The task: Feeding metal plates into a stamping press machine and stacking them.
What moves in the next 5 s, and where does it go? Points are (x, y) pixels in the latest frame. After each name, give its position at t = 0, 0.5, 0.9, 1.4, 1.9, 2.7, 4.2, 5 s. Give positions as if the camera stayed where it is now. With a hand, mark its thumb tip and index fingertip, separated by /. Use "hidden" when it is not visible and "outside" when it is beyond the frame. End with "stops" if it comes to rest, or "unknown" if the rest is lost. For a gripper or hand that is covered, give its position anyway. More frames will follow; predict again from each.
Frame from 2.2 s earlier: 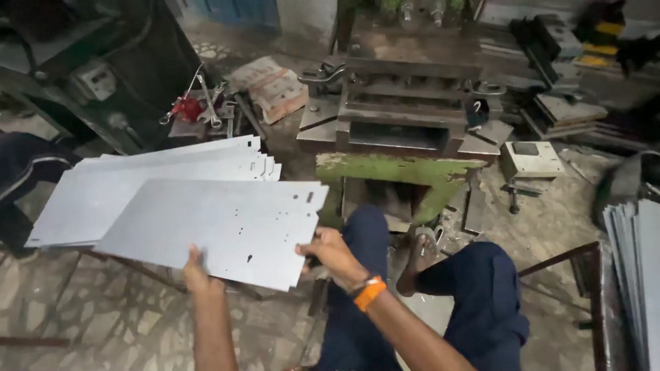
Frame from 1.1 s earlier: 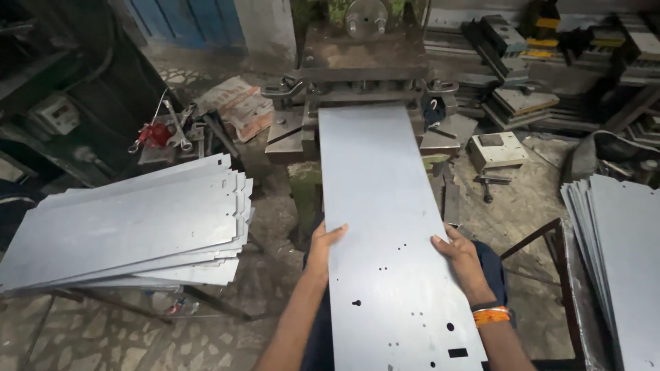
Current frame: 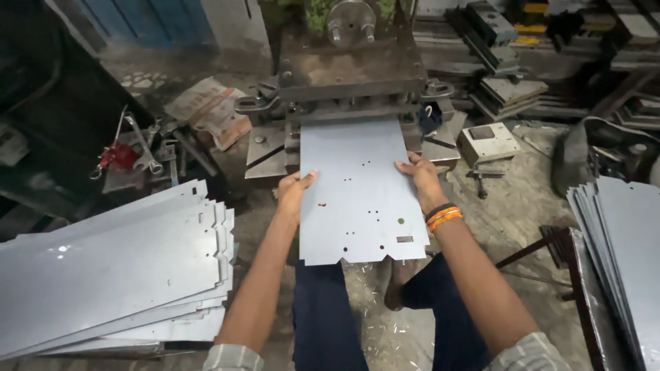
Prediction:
grey punched metal plate: (357, 170) (357, 172) (354, 171) (356, 170) (355, 173) (370, 308) (342, 302) (342, 302)
grey punched metal plate: (108, 266) (108, 266) (108, 266) (108, 266) (108, 266) (108, 266) (87, 308) (218, 303)
left hand: (317, 174)/(313, 171) (315, 175)/(312, 173) (314, 174)/(311, 172) (315, 173)/(312, 171) (312, 173)/(307, 169) (323, 285)/(318, 269) (216, 294)/(189, 281) (164, 339)/(155, 327)
right hand: (398, 165)/(401, 154) (402, 166)/(405, 154) (399, 164)/(401, 155) (396, 163)/(399, 153) (397, 160)/(402, 151) (404, 280)/(409, 265) (236, 279)/(249, 270) (350, 274)/(327, 309)

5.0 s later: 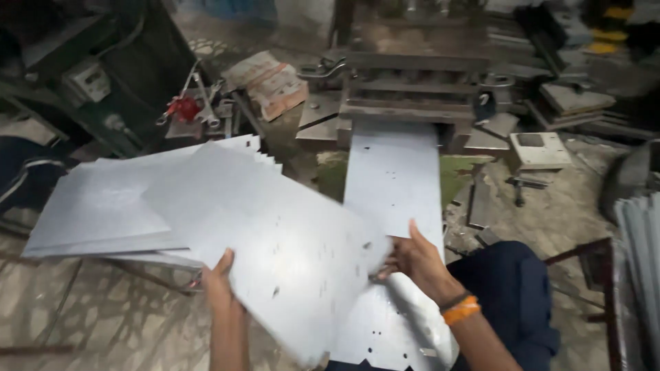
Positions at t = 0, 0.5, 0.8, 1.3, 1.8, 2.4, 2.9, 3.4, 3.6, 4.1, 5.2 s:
grey punched metal plate: (270, 242) (406, 239) (426, 225) (411, 172) (405, 145) (406, 146) (410, 143) (407, 144) (407, 144) (409, 145) (388, 215)
left hand: (229, 257)/(219, 248) (369, 247)/(366, 234) (371, 220)/(375, 216) (367, 169)/(364, 165) (374, 136)/(364, 130) (373, 139)/(365, 133) (377, 136)/(366, 130) (373, 138)/(363, 134) (374, 139)/(365, 134) (380, 135)/(370, 128) (326, 197)/(316, 184)
right hand: (415, 221)/(387, 250) (470, 268)/(471, 246) (486, 253)/(482, 237) (458, 168)/(462, 162) (449, 135)/(451, 128) (450, 141)/(451, 134) (450, 137)/(453, 132) (447, 137)/(449, 133) (446, 138)/(449, 134) (452, 137)/(456, 130) (433, 208)/(442, 196)

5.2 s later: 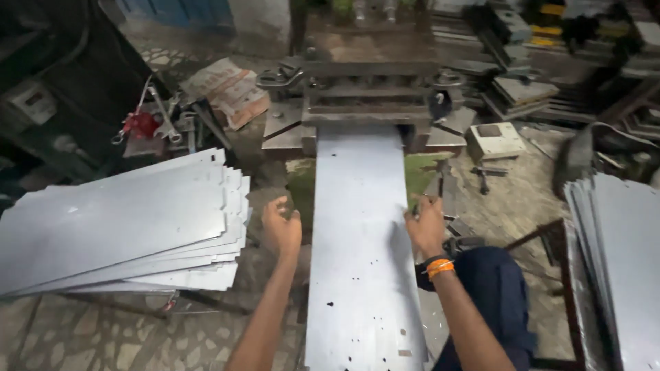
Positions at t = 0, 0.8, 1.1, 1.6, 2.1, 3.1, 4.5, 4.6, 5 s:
grey punched metal plate: (119, 222) (141, 232) (185, 235) (327, 248) (396, 215) (385, 146) (384, 149) (383, 164) (389, 228)
left hand: (296, 214)/(284, 200) (241, 235)/(223, 221) (158, 268)/(171, 264) (288, 264)/(287, 254) (331, 214)/(332, 203) (349, 138)/(342, 134) (345, 139)/(335, 131) (342, 158)/(334, 147) (352, 221)/(345, 213)
right hand: (405, 215)/(413, 202) (276, 229)/(280, 228) (266, 244)/(269, 239) (387, 247)/(381, 228) (451, 227)/(451, 220) (427, 138)/(429, 136) (419, 140)/(424, 130) (422, 158)/(425, 147) (431, 216)/(432, 207)

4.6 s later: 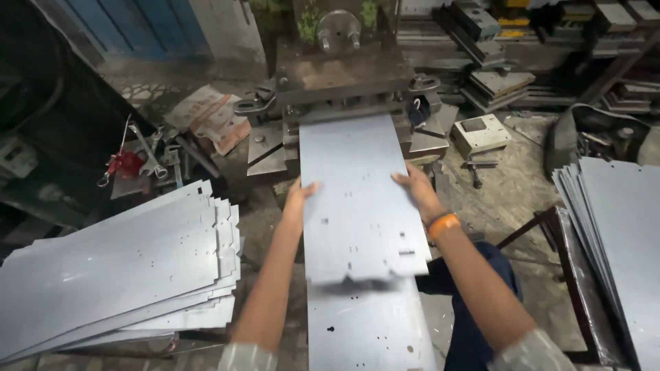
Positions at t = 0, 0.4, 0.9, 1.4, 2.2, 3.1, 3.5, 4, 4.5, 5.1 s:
grey punched metal plate: (358, 191) (369, 262) (350, 256) (350, 274) stops
grey punched metal plate: (113, 266) (113, 266) (113, 266) (113, 266) (128, 270) (324, 262) (367, 255) (376, 225) (349, 169) (348, 165)
left hand: (317, 189)/(309, 177) (332, 254)/(325, 246) (310, 229)/(288, 218) (194, 237)/(165, 234) (156, 307)/(155, 318) (286, 296)/(285, 280) (327, 276)/(326, 262) (323, 231)/(326, 231) (312, 171)/(305, 163) (315, 163)/(309, 157)
right hand: (398, 178)/(400, 166) (411, 238)/(413, 229) (390, 226)/(397, 220) (269, 243)/(266, 231) (234, 252)/(238, 251) (380, 259)/(375, 265) (433, 268)/(427, 246) (443, 246)/(444, 228) (391, 161)/(393, 152) (387, 154)/(387, 148)

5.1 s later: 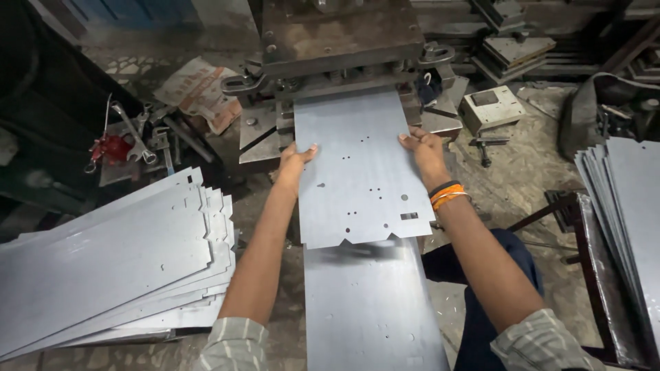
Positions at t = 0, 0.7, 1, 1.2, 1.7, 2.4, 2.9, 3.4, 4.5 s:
grey punched metal plate: (356, 150) (358, 145) (358, 144) (355, 146) (356, 148) (378, 250) (386, 312) (351, 272) (351, 272)
grey punched metal plate: (105, 263) (105, 263) (105, 263) (105, 263) (105, 263) (105, 263) (105, 263) (105, 263) (137, 270)
left hand: (318, 148)/(311, 141) (323, 142)/(315, 139) (320, 143)/(314, 138) (319, 143)/(311, 139) (318, 144)/(312, 140) (295, 201)/(307, 195) (331, 252)/(323, 238) (257, 224)/(249, 215) (181, 289)/(138, 316)
right hand: (401, 137)/(401, 129) (399, 134)/(400, 127) (397, 134)/(398, 128) (396, 134)/(398, 130) (397, 135)/(399, 129) (423, 189)/(419, 178) (410, 240)/(416, 220) (344, 217)/(340, 198) (244, 244)/(249, 235)

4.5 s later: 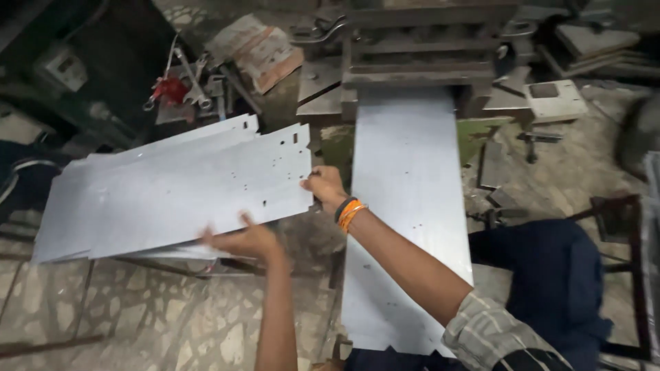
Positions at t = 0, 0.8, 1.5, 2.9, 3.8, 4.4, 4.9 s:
grey punched metal plate: (201, 191) (332, 222) (440, 202) (424, 109) (421, 104) (420, 141) (423, 213)
left hand: (245, 212)/(207, 228) (284, 254)/(282, 247) (404, 229)/(398, 208) (396, 102)/(388, 96) (390, 99)/(380, 95) (385, 142)/(373, 130) (387, 213)/(386, 200)
right hand: (303, 183)/(307, 176) (454, 188)/(423, 194) (520, 228)/(522, 199) (473, 95)/(475, 86) (467, 88)/(468, 83) (478, 127)/(478, 106) (483, 207)/(477, 194)

